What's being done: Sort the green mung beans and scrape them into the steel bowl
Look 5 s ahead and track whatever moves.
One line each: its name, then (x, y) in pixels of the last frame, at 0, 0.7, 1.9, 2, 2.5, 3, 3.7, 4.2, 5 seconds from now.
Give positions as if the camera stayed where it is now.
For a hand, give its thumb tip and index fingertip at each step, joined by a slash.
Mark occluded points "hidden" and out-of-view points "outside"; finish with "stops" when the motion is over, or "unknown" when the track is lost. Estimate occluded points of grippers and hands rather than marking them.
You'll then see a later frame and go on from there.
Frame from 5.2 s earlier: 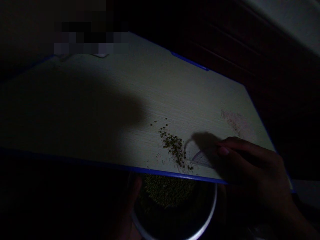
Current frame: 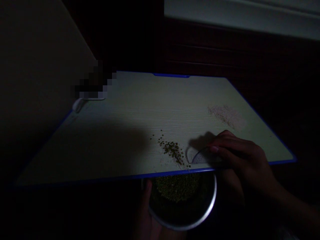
clear plastic spoon: (202, 151) (200, 156) (199, 156) (202, 155) (200, 140) (197, 136) (203, 145) (206, 155) (204, 150)
right hand: (211, 150)/(205, 151) (210, 154)/(204, 156) (212, 153)/(205, 156) (214, 155)/(206, 155) (215, 145)/(207, 141) (211, 141)/(203, 136) (215, 144)/(210, 143) (218, 153)/(213, 156) (217, 152)/(211, 151)

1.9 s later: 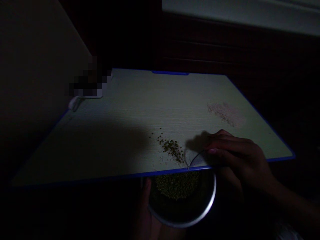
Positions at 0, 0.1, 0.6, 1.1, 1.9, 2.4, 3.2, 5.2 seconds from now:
clear plastic spoon: (199, 154) (202, 153) (199, 139) (197, 134) (203, 143) (206, 153) (204, 148) (197, 157)
right hand: (212, 151)/(205, 154) (214, 153)/(206, 153) (215, 143)/(207, 139) (211, 139)/(203, 134) (215, 142)/(210, 141) (218, 151)/(213, 154) (217, 150)/(211, 149) (212, 157)/(203, 156)

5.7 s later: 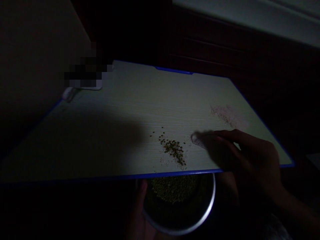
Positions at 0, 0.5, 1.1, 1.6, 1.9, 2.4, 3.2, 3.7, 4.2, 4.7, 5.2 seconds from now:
clear plastic spoon: (204, 137) (204, 145) (204, 146) (196, 142) (200, 149) (202, 154) (203, 145) (199, 154) (200, 153) (195, 160) (200, 132)
left hand: (139, 171)/(155, 157) (144, 178)/(145, 176) (145, 179)/(147, 170) (144, 178)/(147, 167) (141, 171)/(154, 160) (145, 178)/(141, 174) (144, 178)/(147, 169) (144, 178)/(146, 170) (144, 181)/(146, 171) (144, 179)/(147, 172) (137, 181)/(140, 175)
right hand: (219, 142)/(213, 138) (220, 139)/(211, 142) (217, 144)/(211, 147) (210, 142)/(202, 144) (215, 146)/(210, 149) (216, 152)/(209, 154) (216, 149)/(210, 148) (216, 156)/(208, 156) (215, 154)/(207, 156) (212, 161)/(205, 161) (211, 137)/(208, 132)

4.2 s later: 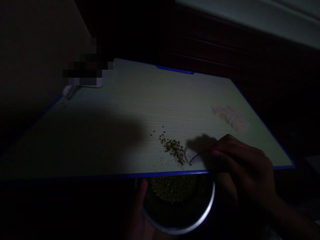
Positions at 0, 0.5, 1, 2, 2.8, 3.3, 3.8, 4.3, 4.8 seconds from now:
clear plastic spoon: (201, 153) (196, 160) (200, 132) (198, 155) (202, 127) (196, 137) (200, 156) (201, 137) (192, 137)
left hand: (144, 180)/(145, 170) (144, 178)/(146, 171) (136, 180)/(139, 174) (133, 183)/(139, 174) (131, 185)/(139, 175) (138, 179)/(149, 158) (129, 183)/(141, 171) (128, 181)/(143, 162) (130, 183)/(136, 174)
right hand: (215, 155)/(208, 156) (212, 161)/(205, 161) (212, 137)/(209, 132) (212, 155)/(204, 157) (214, 131)/(210, 128) (206, 138)/(201, 137) (214, 156)/(208, 156) (215, 142)/(210, 139) (203, 137)/(195, 135)

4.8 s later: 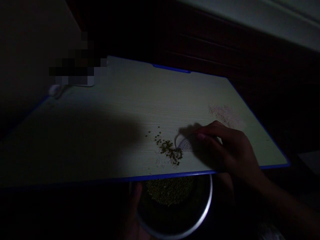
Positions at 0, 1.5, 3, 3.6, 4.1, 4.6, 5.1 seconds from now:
clear plastic spoon: (188, 137) (200, 160) (199, 152) (198, 159) (197, 157) (197, 142) (199, 150)
left hand: (125, 186)/(132, 176) (123, 186)/(139, 176) (122, 191)/(132, 179) (122, 200)/(136, 170) unknown
right hand: (200, 137)/(192, 135) (217, 160)/(207, 158) (215, 153)/(208, 153) (216, 158)/(206, 158) (214, 157)/(206, 156) (214, 147)/(207, 143) (214, 152)/(206, 151)

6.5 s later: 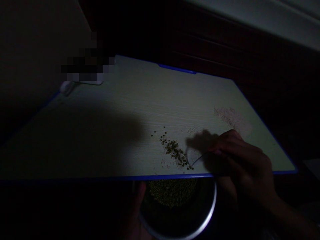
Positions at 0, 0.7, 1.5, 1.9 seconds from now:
clear plastic spoon: (202, 156) (205, 162) (203, 162) (204, 167)
left hand: (127, 186)/(142, 169) (130, 189)/(133, 180) (129, 186)/(136, 178) (138, 183)/(141, 175)
right hand: (217, 152)/(210, 155) (221, 158)/(212, 159) (226, 161)/(215, 162) (226, 161)/(216, 165)

